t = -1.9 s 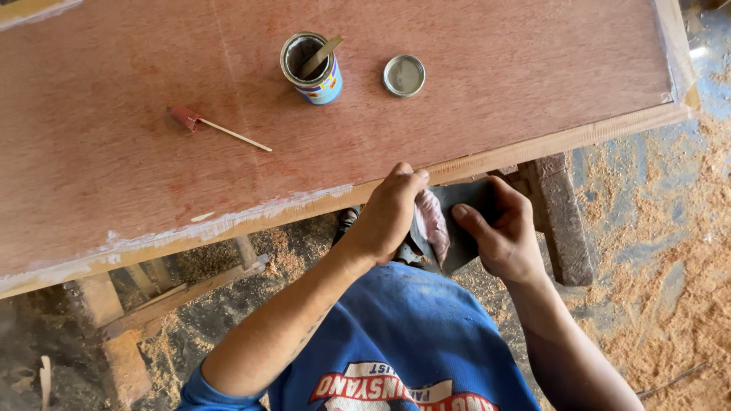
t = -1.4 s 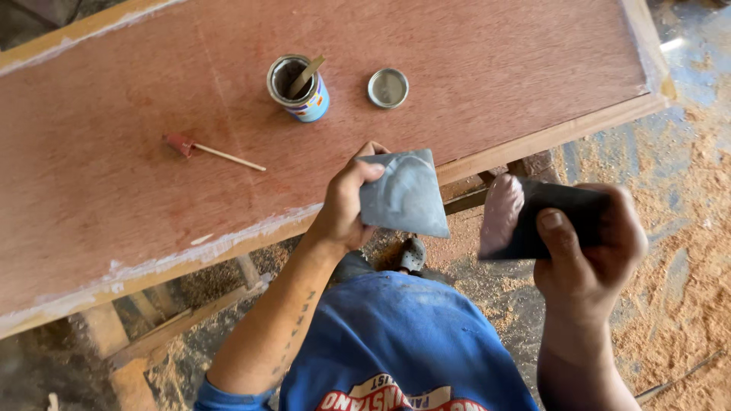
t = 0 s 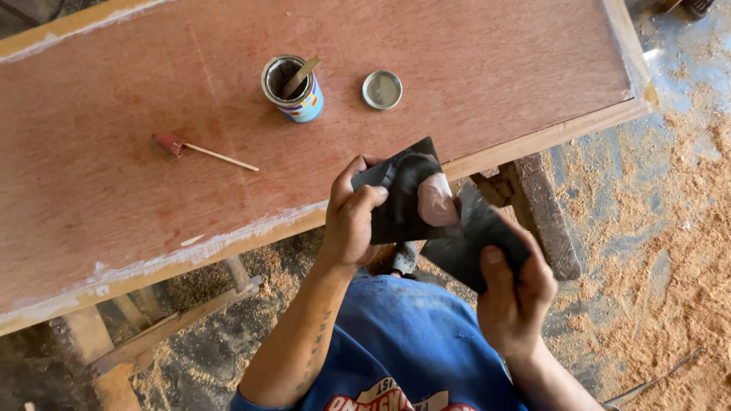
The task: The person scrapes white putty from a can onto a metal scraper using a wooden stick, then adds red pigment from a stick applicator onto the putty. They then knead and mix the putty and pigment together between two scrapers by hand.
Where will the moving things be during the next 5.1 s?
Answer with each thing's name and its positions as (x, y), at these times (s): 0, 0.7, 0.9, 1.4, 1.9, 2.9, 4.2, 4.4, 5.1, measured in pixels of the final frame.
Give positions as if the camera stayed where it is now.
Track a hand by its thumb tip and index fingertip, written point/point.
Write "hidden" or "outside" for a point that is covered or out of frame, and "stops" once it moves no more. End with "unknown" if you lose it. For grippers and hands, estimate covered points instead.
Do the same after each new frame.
flat metal scraper: (408, 194) (427, 228) (410, 219) (406, 268) (406, 267) (425, 240) (405, 217) (405, 218) (412, 221)
flat metal scraper: (475, 242) (471, 238) (460, 278) (511, 241) (499, 259) (508, 249) (443, 222) (442, 248) (435, 239)
left hand: (379, 191)/(387, 166) (406, 210)/(423, 192) (387, 201)/(405, 185) (394, 231)/(423, 227) (396, 229)/(426, 230) (406, 211)/(421, 208) (373, 203)/(386, 170) (377, 202)/(399, 178) (384, 207)/(409, 186)
right hand: (493, 251)/(495, 219) (486, 212)/(467, 204) (463, 252)/(448, 246) (505, 232)/(510, 194) (490, 247)/(497, 226) (496, 247)/(500, 217) (467, 233)/(424, 220) (466, 242)/(429, 234) (473, 234)/(420, 230)

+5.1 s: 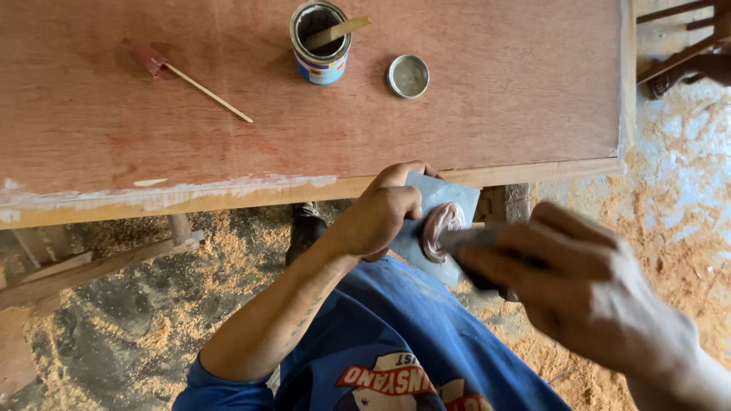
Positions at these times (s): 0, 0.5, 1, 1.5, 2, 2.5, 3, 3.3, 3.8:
flat metal scraper: (435, 225) (442, 228) (439, 224) (440, 222) (432, 224) (427, 219) (433, 217) (434, 209) (451, 222)
flat metal scraper: (482, 253) (494, 252) (517, 252) (521, 231) (514, 235) (513, 243) (542, 252) (521, 266) (498, 263)
left hand: (415, 205)/(438, 189) (423, 207)/(450, 192) (415, 202)/(434, 180) (418, 202)/(439, 183) (412, 207)/(435, 192) (402, 201)/(417, 173) (398, 194)/(438, 167) (393, 182)/(434, 160) (415, 191)/(460, 178)
right hand: (517, 257)/(474, 243) (529, 260)/(480, 241) (544, 265)/(503, 249) (525, 243)/(493, 232) (527, 258)/(487, 235) (530, 258)/(487, 242) (524, 251)/(539, 238) (499, 281)/(507, 267) (516, 253)/(502, 228)

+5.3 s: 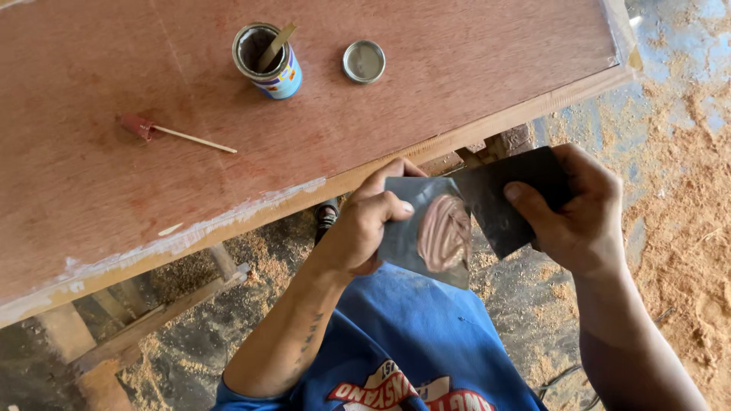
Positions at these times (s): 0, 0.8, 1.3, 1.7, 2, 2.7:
flat metal scraper: (425, 226) (408, 205) (451, 193) (428, 197) (406, 183) (418, 162)
flat metal scraper: (512, 199) (461, 244) (556, 239) (487, 234) (469, 231) (466, 256)
left hand: (400, 208)/(421, 186) (399, 168)/(405, 170) (407, 168)/(436, 142) (397, 181)/(422, 153) (371, 169)/(395, 141) (385, 163)/(395, 130)
right hand: (517, 187)/(526, 174) (455, 234)/(457, 212) (558, 275)/(587, 264) (484, 241)/(492, 244) (472, 237)/(477, 232) (482, 264)/(479, 234)

